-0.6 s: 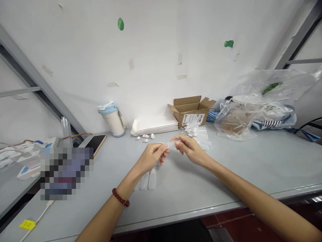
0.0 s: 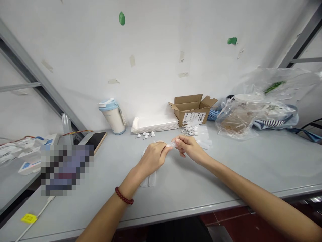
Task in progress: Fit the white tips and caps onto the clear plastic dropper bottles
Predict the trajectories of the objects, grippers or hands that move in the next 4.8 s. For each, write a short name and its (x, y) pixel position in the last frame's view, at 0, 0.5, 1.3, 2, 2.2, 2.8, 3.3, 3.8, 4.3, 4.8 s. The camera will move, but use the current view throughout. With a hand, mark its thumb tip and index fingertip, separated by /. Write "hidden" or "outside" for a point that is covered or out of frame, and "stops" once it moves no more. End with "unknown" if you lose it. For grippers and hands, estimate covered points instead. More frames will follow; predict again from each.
clear plastic dropper bottle: (173, 145) (194, 126) (200, 123) hidden hidden hidden hidden hidden hidden hidden
clear plastic dropper bottle: hidden (154, 155) (154, 155) (154, 155) (154, 154) (163, 146) (163, 145) (169, 141) stops
white dropper tip: (139, 136) (142, 138) (146, 140) (147, 137) (149, 137) (151, 138) (157, 142) (163, 141) (165, 142) (165, 142)
left hand: (171, 147)/(167, 157) (145, 139)/(150, 136) (147, 140)/(148, 138) (149, 137)/(150, 136) (152, 137)/(153, 138) (156, 139)/(154, 140) (161, 141)/(163, 143) (166, 141)/(166, 140) (168, 141)/(167, 144) (167, 139)/(164, 149)
right hand: (174, 139)/(176, 147) (192, 126)/(190, 126) (200, 124)/(202, 122) (172, 146)/(168, 144) (158, 162)/(152, 157) (163, 154)/(162, 153) (170, 155)/(166, 156) (172, 141)/(173, 140) stops

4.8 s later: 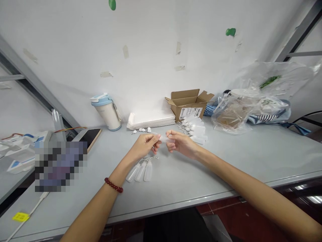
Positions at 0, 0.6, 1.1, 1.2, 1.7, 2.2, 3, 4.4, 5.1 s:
clear plastic dropper bottle: (165, 139) (166, 138) (167, 139) (167, 139) (168, 139) (194, 119) (194, 121) hidden hidden
clear plastic dropper bottle: (148, 171) (148, 171) (148, 171) (148, 171) (148, 171) (148, 171) (148, 171) (161, 143) (163, 142)
white dropper tip: (160, 138) (160, 138) (161, 139) (161, 139) (163, 139) (188, 119) hidden hidden hidden
white dropper tip: (135, 132) (135, 132) (135, 132) (135, 132) (135, 132) (135, 132) (135, 134) (155, 139) (157, 140)
left hand: (163, 135)/(160, 145) (165, 139)/(164, 141) (165, 140)/(162, 144) (165, 140)/(163, 143) (165, 139)/(162, 148) (133, 133)/(136, 131) (134, 136)/(139, 134) (159, 140)/(158, 138) (162, 140)/(161, 140)
right hand: (168, 137)/(169, 137) (168, 136)/(166, 138) (167, 136)/(169, 142) (168, 135)/(171, 143) (168, 135)/(172, 143) (197, 120)/(195, 120) (197, 124)/(195, 121) (164, 152)/(162, 154) (168, 145)/(166, 147)

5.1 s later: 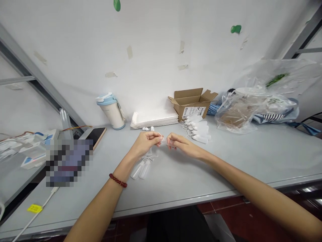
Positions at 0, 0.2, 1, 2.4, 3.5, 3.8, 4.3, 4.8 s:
clear plastic dropper bottle: (166, 141) (167, 141) (172, 141) (171, 138) (172, 140) (172, 141) (190, 116) (200, 116)
white dropper tip: (162, 138) (162, 137) (169, 139) (167, 139) (168, 141) (169, 141) (186, 116) (195, 116)
left hand: (165, 138)/(164, 138) (165, 137)/(163, 136) (168, 136)/(163, 146) (169, 141)/(167, 143) (168, 142)/(162, 152) (169, 143)/(169, 146) (142, 133)/(150, 128) (144, 133)/(149, 132)
right hand: (171, 144)/(169, 145) (171, 141)/(171, 140) (171, 137)/(173, 138) (172, 132)/(178, 140) (171, 133)/(179, 142) (170, 134)/(181, 140) (192, 118)/(189, 115) (201, 119)/(199, 115)

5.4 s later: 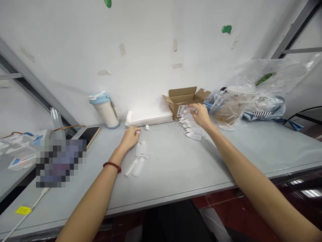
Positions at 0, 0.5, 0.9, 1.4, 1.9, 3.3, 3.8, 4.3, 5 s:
clear plastic dropper bottle: (138, 167) (138, 167) (137, 169) (149, 160) (155, 139) (160, 133) stops
white dropper tip: (138, 132) (138, 128) (137, 127) (140, 128) (143, 129) (151, 131) stops
left hand: (138, 132)/(141, 130) (141, 130)/(140, 128) (145, 128)/(142, 127) (149, 131)/(146, 130) (152, 131)/(151, 130) (157, 132)/(157, 133) (157, 130)/(158, 137) (157, 131)/(155, 138) (160, 133)/(157, 141)
right hand: (191, 110)/(187, 107) (166, 131)/(163, 129) (138, 184)/(136, 170) (142, 180)/(147, 174) (153, 150)/(155, 149) (163, 131)/(166, 132) (164, 130)/(167, 132) (163, 133)/(160, 134) (163, 132)/(161, 137)

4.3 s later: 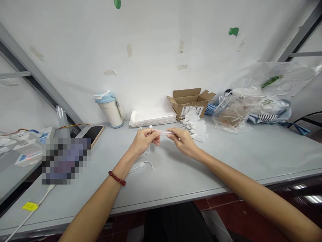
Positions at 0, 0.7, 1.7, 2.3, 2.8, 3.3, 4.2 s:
clear plastic dropper bottle: (166, 134) (166, 135) (193, 116) (192, 117) hidden hidden hidden
clear plastic dropper bottle: (136, 167) (136, 167) (136, 167) (136, 167) (136, 167) (141, 171) (168, 141)
white dropper tip: (160, 133) (161, 135) (188, 116) (187, 116) hidden hidden hidden
white dropper tip: (140, 128) (140, 128) (140, 131) (138, 130) (146, 128) (146, 129) (161, 133)
left hand: (162, 132)/(160, 138) (166, 134)/(162, 142) (140, 132)/(144, 131) (138, 133)/(142, 132) (149, 132)/(148, 129) (150, 131)/(149, 129) (163, 134)/(162, 129)
right hand: (168, 134)/(165, 134) (168, 133)/(165, 138) (198, 117)/(195, 115) (193, 116)/(190, 112) (148, 175)/(138, 165) (148, 178)/(145, 180) (167, 144)/(165, 142)

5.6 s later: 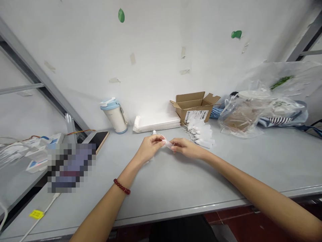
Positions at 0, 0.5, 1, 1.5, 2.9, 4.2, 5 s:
clear plastic dropper bottle: (168, 144) (170, 141) (170, 139) (171, 141) (185, 122) (192, 123) hidden
white dropper tip: (164, 141) (164, 141) (166, 139) (165, 140) (181, 121) (187, 124) hidden
white dropper tip: (154, 132) (154, 132) (154, 132) (154, 132) (155, 133) (147, 132) (149, 132)
left hand: (167, 142)/(166, 141) (168, 140)/(167, 138) (168, 141)/(169, 141) (168, 142)/(169, 143) (155, 131)/(155, 135) (148, 134)/(146, 133) (150, 133)/(150, 133)
right hand: (171, 147)/(171, 150) (173, 137)/(169, 140) (175, 137)/(170, 139) (174, 138)/(170, 141) (187, 123)/(183, 121) (194, 125)/(191, 121) (155, 161)/(154, 157)

